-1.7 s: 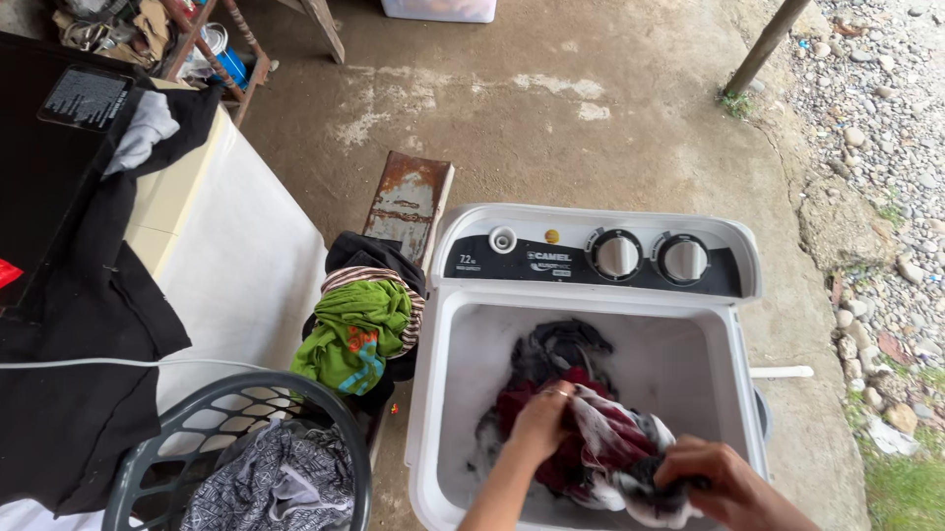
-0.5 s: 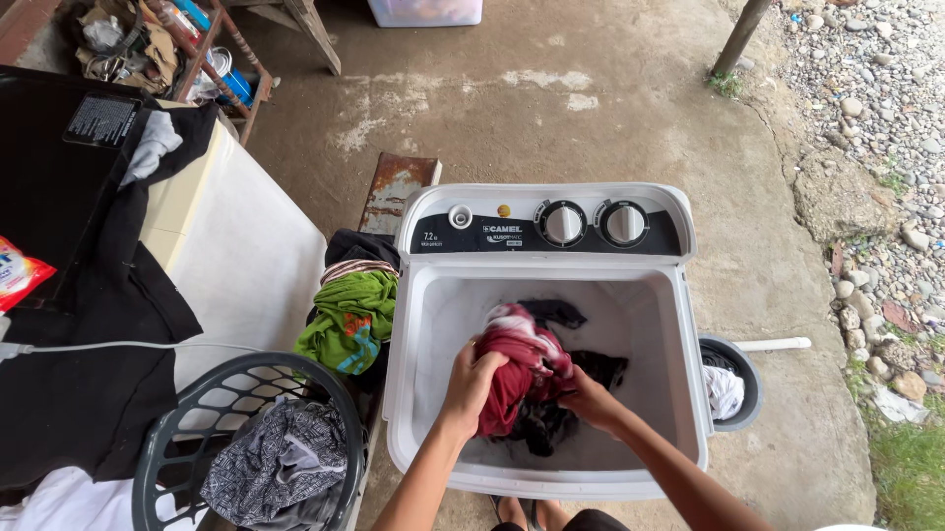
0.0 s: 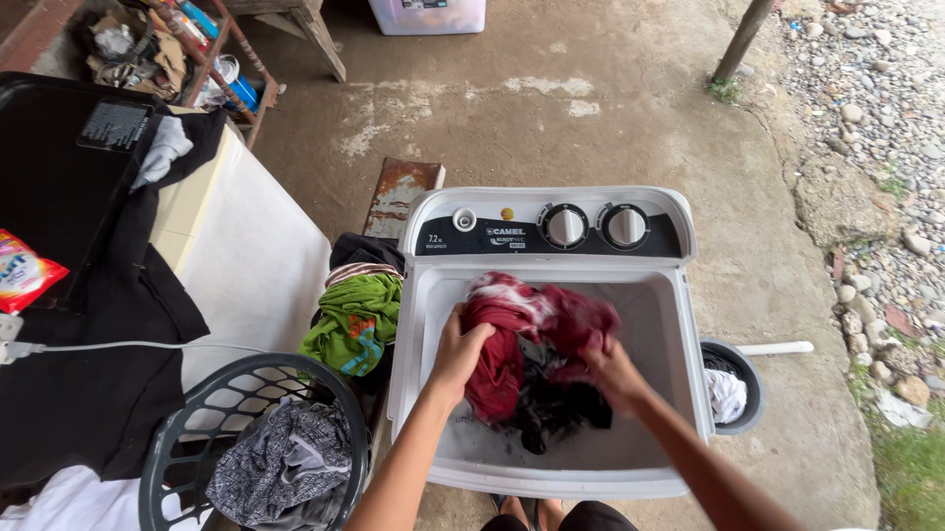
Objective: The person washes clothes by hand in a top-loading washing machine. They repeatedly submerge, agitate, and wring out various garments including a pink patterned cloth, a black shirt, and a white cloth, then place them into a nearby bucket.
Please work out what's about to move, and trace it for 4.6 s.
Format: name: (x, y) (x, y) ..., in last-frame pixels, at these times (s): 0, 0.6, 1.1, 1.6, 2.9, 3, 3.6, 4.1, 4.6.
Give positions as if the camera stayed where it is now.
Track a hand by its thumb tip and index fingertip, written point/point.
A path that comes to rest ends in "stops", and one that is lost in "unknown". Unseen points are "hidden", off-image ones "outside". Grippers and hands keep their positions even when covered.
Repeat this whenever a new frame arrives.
maroon garment with white trim: (524, 332) (530, 341) (554, 345) (538, 355) (545, 370) (543, 361) (591, 326) (576, 343) (550, 338)
left hand: (491, 326)/(488, 312) (539, 382)/(519, 342) (486, 348)/(490, 343) (500, 306)/(511, 301) (525, 357)/(521, 325) (516, 385)/(505, 329) (527, 346)/(520, 337) (545, 318)/(541, 306) (538, 310)/(549, 314)
right hand: (579, 349)/(570, 340) (552, 339)/(534, 326) (607, 337)/(588, 323) (548, 400)/(542, 388) (538, 371)/(546, 325) (546, 351)/(547, 308) (636, 315)/(603, 255) (606, 360)/(625, 316) (541, 387)/(551, 378)

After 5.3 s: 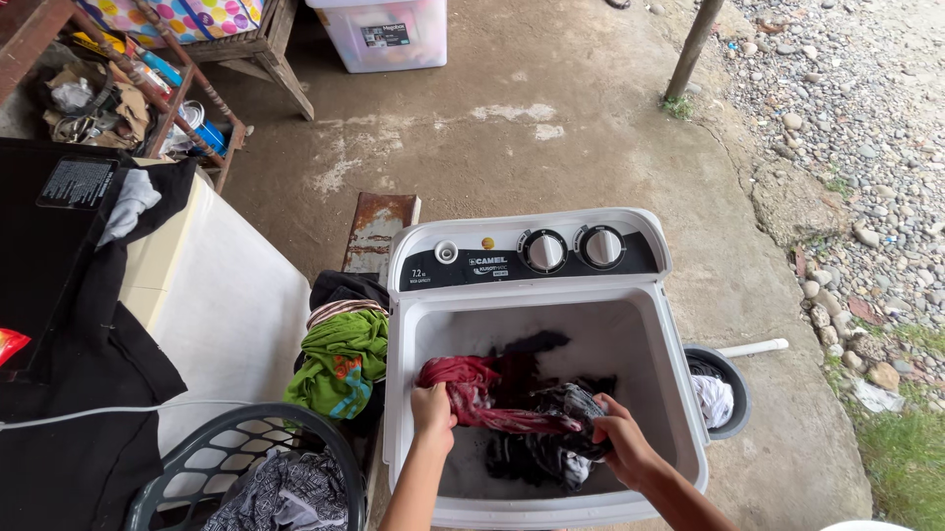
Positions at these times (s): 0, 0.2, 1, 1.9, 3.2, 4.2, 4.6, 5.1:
maroon garment with white trim: (475, 391) (483, 404) (479, 417) (479, 417) (509, 418) (549, 412) (573, 379) (606, 401)
black shirt: (529, 351) (529, 351) (529, 351) (529, 351) (529, 351) (529, 351) (529, 351) (543, 391)
black and white garment: (564, 428) (566, 428) (573, 433) (572, 419) (547, 449) stops
left hand: (443, 377)/(446, 392) (463, 400)/(447, 398) (530, 424)/(530, 406) (536, 445)/(519, 414) (503, 405)/(500, 391) (448, 413)/(452, 402) (560, 441)/(553, 397) (511, 439)/(500, 412)
right hand: (597, 428)/(590, 400) (596, 426)/(579, 394) (605, 384)/(608, 360) (591, 391)/(568, 373) (539, 403)/(541, 396) (579, 370)/(571, 376) (574, 339)/(563, 342) (619, 357)/(607, 361)

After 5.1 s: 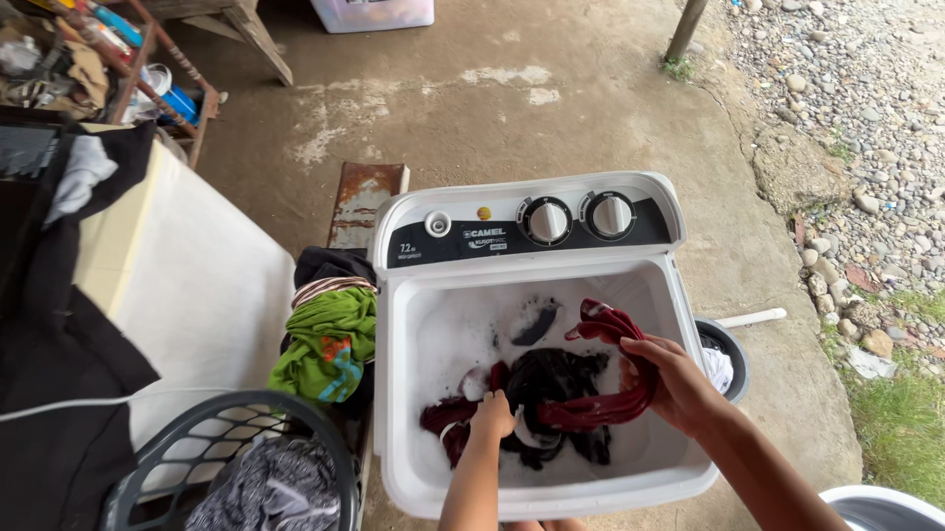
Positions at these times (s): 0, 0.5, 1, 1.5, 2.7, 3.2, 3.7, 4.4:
maroon garment with white trim: (613, 386) (635, 400) (563, 420) (466, 447) stops
black shirt: (549, 381) (563, 378) (594, 381) (624, 365) (583, 400) (576, 392) (550, 367) (579, 332)
left hand: (509, 421)/(498, 394) (547, 413)/(525, 397) (552, 382)/(554, 354) (537, 337)/(530, 265) (568, 379)/(552, 379) (512, 321)/(558, 292) (513, 349)/(509, 348) (589, 365)/(535, 310)
right hand: (627, 340)/(614, 344) (649, 366)/(634, 369) (569, 398)/(554, 341) (552, 359)/(540, 332) (546, 335)/(545, 318) (539, 353)/(526, 332) (546, 337)/(538, 313) (536, 294)/(554, 294)

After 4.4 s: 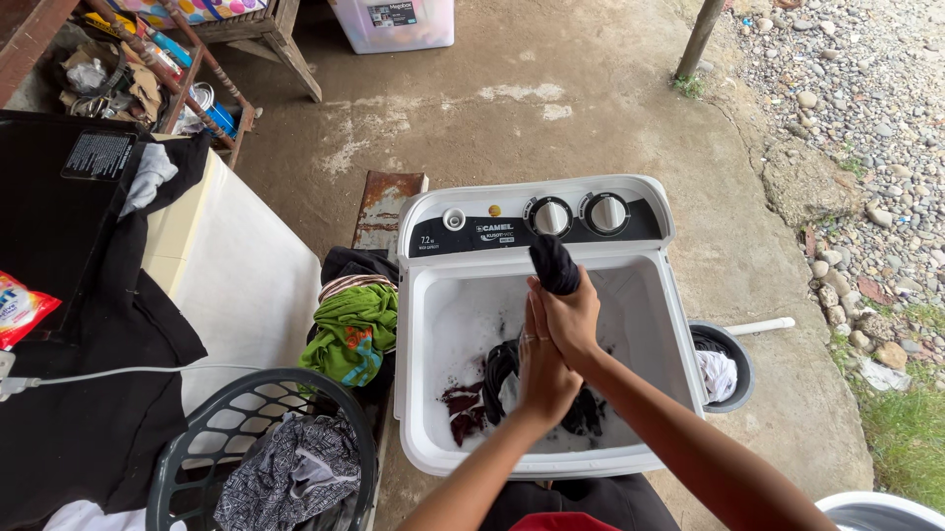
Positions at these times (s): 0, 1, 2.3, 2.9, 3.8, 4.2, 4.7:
black shirt: (555, 288) (551, 346) (518, 306) (526, 308) (560, 298) (586, 318) (538, 316)
left hand: (582, 343)/(533, 293) (570, 358)/(572, 343) (515, 284)/(520, 287) (525, 288)/(546, 293) (555, 332)/(536, 316) (560, 338)/(560, 325) (551, 325)/(527, 288)
right hand: (535, 281)/(551, 281) (545, 316)/(507, 286) (578, 302)/(544, 314) (526, 356)/(533, 330) (527, 375)/(521, 373) (519, 381)/(515, 378) (519, 391)/(507, 387)

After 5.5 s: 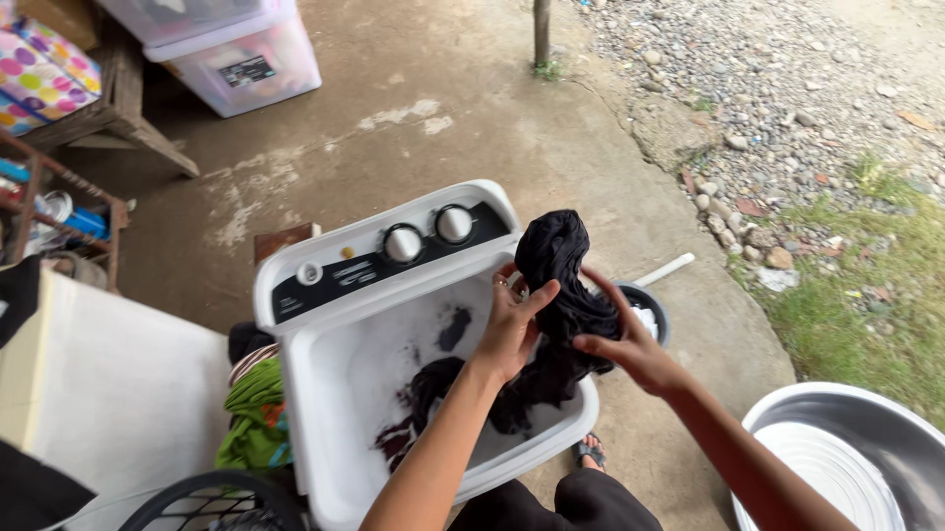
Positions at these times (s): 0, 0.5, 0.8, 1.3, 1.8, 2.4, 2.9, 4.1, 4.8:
maroon garment with white trim: (399, 440) (399, 440) (399, 440) (399, 440) (399, 440) (399, 440) (399, 440) (494, 390) (483, 364)
black shirt: (561, 302) (662, 276) (666, 298) (638, 317) (638, 330) stops
black and white garment: (440, 386) (440, 386) (440, 386) (440, 386) (440, 386) (440, 386) (453, 413) (462, 436) (462, 436)
left hand: (549, 285)/(525, 260) (671, 279)/(638, 260) (671, 293)/(643, 281) (637, 345)/(615, 331) (619, 322)/(607, 315) (477, 307)/(475, 291) (330, 407)/(343, 389) (429, 434)/(422, 390) (413, 373)/(410, 363)
right hand: (576, 343)/(580, 275) (699, 307)/(698, 285) (698, 320)/(699, 302) (670, 356)/(661, 324) (642, 349)/(642, 342) (533, 294)/(521, 295) (443, 383)/(436, 376) (425, 372)/(419, 377) (470, 354)/(455, 372)

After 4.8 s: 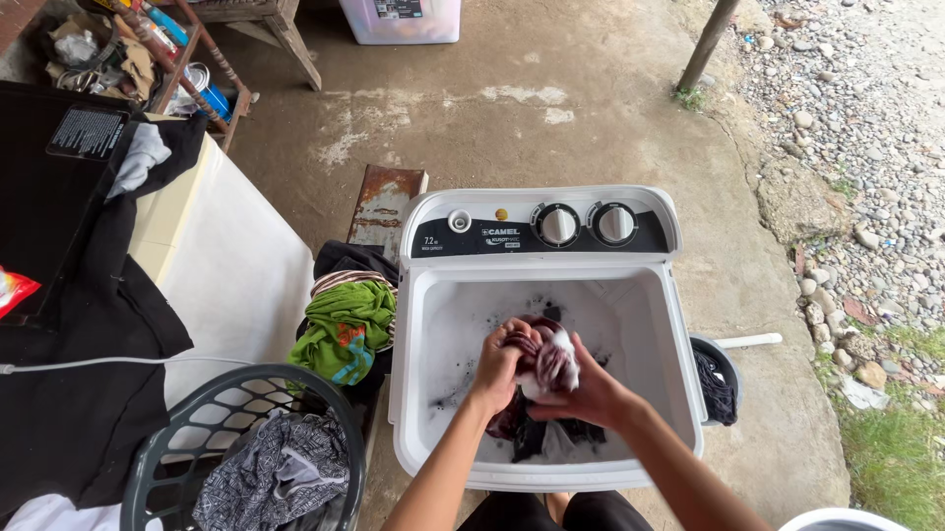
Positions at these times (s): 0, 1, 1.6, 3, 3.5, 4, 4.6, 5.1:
maroon garment with white trim: (543, 361) (528, 337) (529, 343) (544, 330) (543, 339) (526, 357) (550, 358) (604, 347)
left hand: (525, 351)/(528, 341) (486, 300)/(519, 303) (511, 298)/(543, 314) (508, 294)/(557, 288) (572, 320)/(565, 340) (523, 310)/(550, 329) (535, 346)/(538, 325) (595, 328)/(605, 274)
right hand: (569, 351)/(545, 363) (568, 307)/(536, 313) (554, 325)/(559, 327) (581, 311)/(581, 300) (537, 405)/(529, 392) (551, 360)/(545, 332) (607, 326)/(601, 323) (687, 334)/(657, 322)

